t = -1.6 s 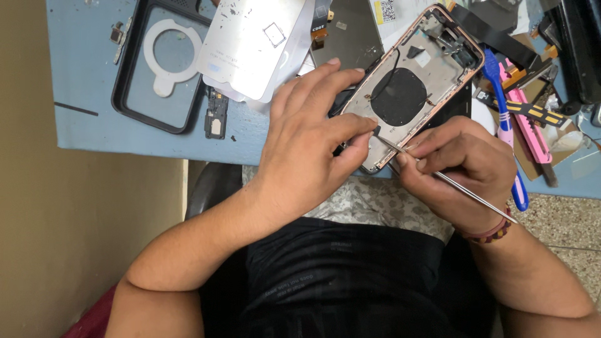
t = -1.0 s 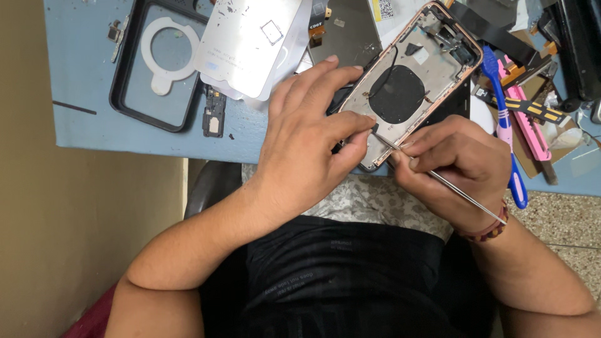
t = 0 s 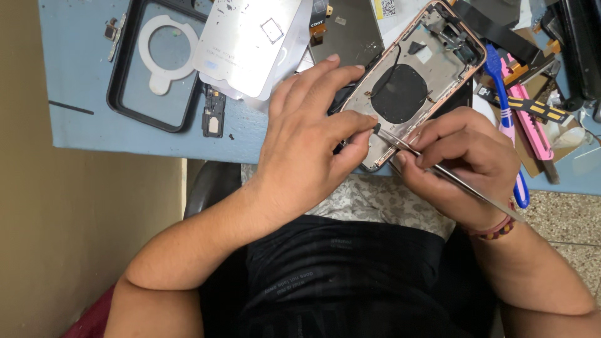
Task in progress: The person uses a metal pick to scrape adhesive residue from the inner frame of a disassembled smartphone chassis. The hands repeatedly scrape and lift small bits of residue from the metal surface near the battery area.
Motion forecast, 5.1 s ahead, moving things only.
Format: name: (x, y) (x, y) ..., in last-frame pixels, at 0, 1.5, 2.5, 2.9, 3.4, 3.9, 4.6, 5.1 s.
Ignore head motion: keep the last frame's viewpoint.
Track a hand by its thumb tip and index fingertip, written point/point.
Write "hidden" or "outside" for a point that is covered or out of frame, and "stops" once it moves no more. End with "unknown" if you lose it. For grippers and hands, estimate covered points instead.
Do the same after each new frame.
metal tweezers: (448, 176) (448, 173) (449, 172) (448, 172) (435, 183) (425, 186) (437, 181) (432, 183)
right hand: (398, 156)/(424, 160) (394, 154)/(422, 163) (397, 151)/(426, 161) (395, 151)/(426, 162) (391, 163)/(418, 170) (385, 157)/(406, 168) (389, 158)/(417, 168) (387, 158)/(411, 168)

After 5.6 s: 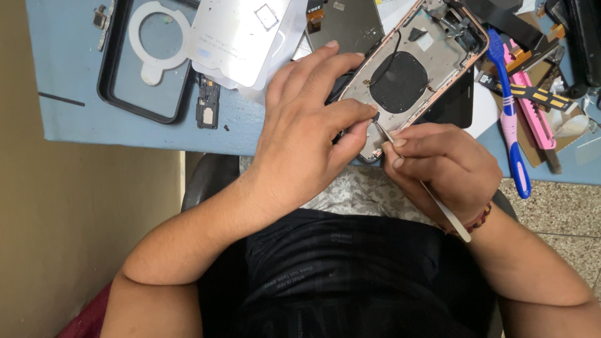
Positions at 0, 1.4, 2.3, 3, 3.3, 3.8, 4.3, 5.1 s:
metal tweezers: (424, 183) (419, 184) (430, 183) (435, 178) (432, 177) (426, 179) stops
right hand: (383, 151)/(406, 165) (385, 151)/(397, 160) (389, 153)/(413, 164) (390, 149)/(418, 161) (388, 146)/(414, 159) (384, 147)/(409, 159) (378, 145)/(397, 155) (380, 144)/(405, 157)

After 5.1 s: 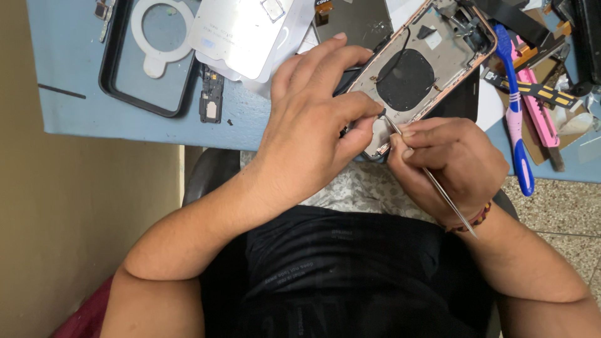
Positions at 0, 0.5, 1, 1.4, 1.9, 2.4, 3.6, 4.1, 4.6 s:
metal tweezers: (431, 177) (427, 175) (425, 178) (419, 182) (418, 181) (446, 172) (444, 172) (440, 171) (435, 173)
rose-gold smartphone chassis: (417, 73) (415, 73) (416, 73) (415, 74) (418, 78) (421, 80) (416, 84) (415, 86) (411, 89)
small black adhesive patch: (383, 112) (381, 112) (382, 112) (382, 114) (382, 116) (381, 118) (364, 120) stops
left hand: (367, 126)/(370, 116) (365, 127)/(371, 115) (367, 125)/(371, 115) (367, 125)/(370, 117) (371, 130)/(371, 121) (369, 127)/(375, 115) (381, 136)/(366, 115) (367, 132)/(372, 110) (346, 129)/(360, 104)
right hand: (386, 141)/(412, 153) (385, 144)/(406, 149) (385, 135)/(403, 148) (385, 140)/(400, 152) (393, 152)/(395, 158) (402, 136)/(431, 149) (399, 137)/(424, 144) (395, 135)/(420, 142) (391, 151)/(420, 156)

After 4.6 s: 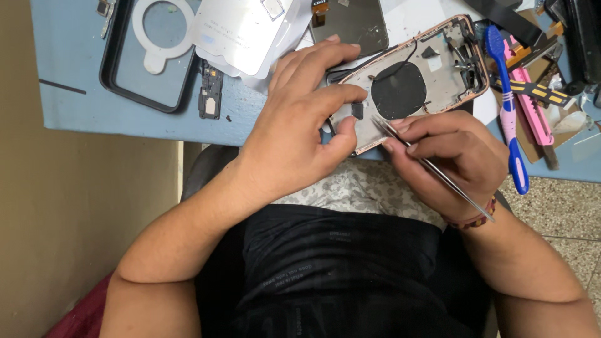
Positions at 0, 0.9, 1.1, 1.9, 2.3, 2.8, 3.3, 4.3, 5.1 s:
metal tweezers: (434, 169) (428, 169) (427, 173) (427, 172) (430, 168) (431, 167) (429, 165) (446, 167) (443, 164)
left hand: (346, 126)/(360, 100) (359, 126)/(367, 102) (359, 127)/(368, 110) (360, 127)/(368, 116) (360, 123)/(360, 99) (358, 125)/(359, 112) (357, 125)/(361, 112) (368, 133)/(359, 108) (356, 128)/(360, 105)
right hand: (390, 147)/(419, 152) (384, 144)/(413, 151) (382, 144)/(409, 153) (377, 138)/(404, 146) (383, 139)/(412, 149) (385, 135)/(413, 146) (380, 134)/(410, 146) (395, 137)/(426, 144) (397, 140)/(428, 140)

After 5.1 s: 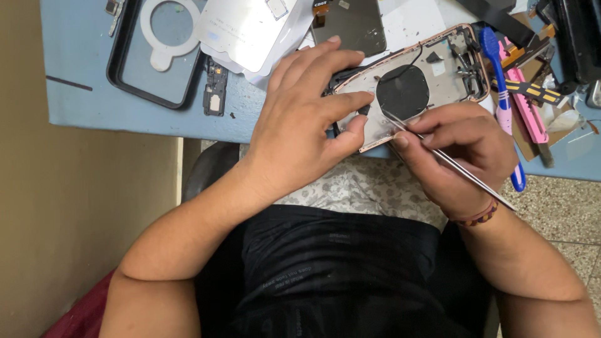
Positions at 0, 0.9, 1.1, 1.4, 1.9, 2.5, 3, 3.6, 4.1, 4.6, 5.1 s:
metal tweezers: (447, 160) (412, 175) (398, 168) (391, 167) (384, 156) (384, 149) (384, 148) (401, 140) (421, 134) stops
left hand: (361, 124)/(365, 101) (350, 123)/(366, 88) (348, 123)/(363, 84) (349, 123)/(363, 86) (351, 123)/(363, 82) (353, 124)/(366, 84) (355, 126)/(367, 80) (354, 124)/(366, 82) (366, 125)/(367, 97) (367, 127)/(355, 114) (374, 131)/(359, 124)
right hand: (401, 137)/(432, 137) (374, 129)/(378, 110) (366, 124)/(366, 109) (366, 130)/(368, 117) (367, 126)/(376, 111) (370, 126)/(376, 110) (370, 129)/(375, 110) (376, 131)/(384, 117) (377, 112)/(382, 101) stops

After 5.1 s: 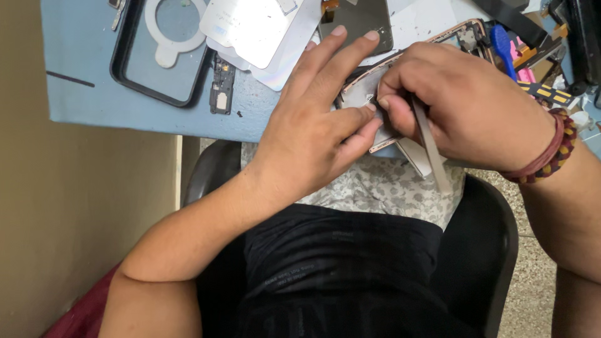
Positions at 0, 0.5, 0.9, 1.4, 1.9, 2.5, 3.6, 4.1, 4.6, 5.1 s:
metal tweezers: (425, 131) (429, 138) (431, 137) (433, 135) (446, 119) (449, 151) (465, 220) (469, 226) (505, 212) (507, 187)
left hand: (381, 130)/(366, 123) (381, 132)/(363, 127) (379, 131)/(357, 130) (380, 130)/(354, 135) (380, 131)/(359, 132) (374, 130)/(368, 118) (370, 125)/(357, 123) (369, 124)/(355, 117) (357, 114)/(363, 101) (371, 125)/(364, 115)
right hand: (384, 112)/(391, 96) (384, 114)/(389, 100) (390, 118)/(397, 102) (391, 109)/(397, 96) (394, 90)/(409, 75) (422, 124)/(419, 106) (430, 181)/(421, 153) (431, 191)/(425, 165) (446, 169)/(451, 151) (463, 148)/(485, 146)

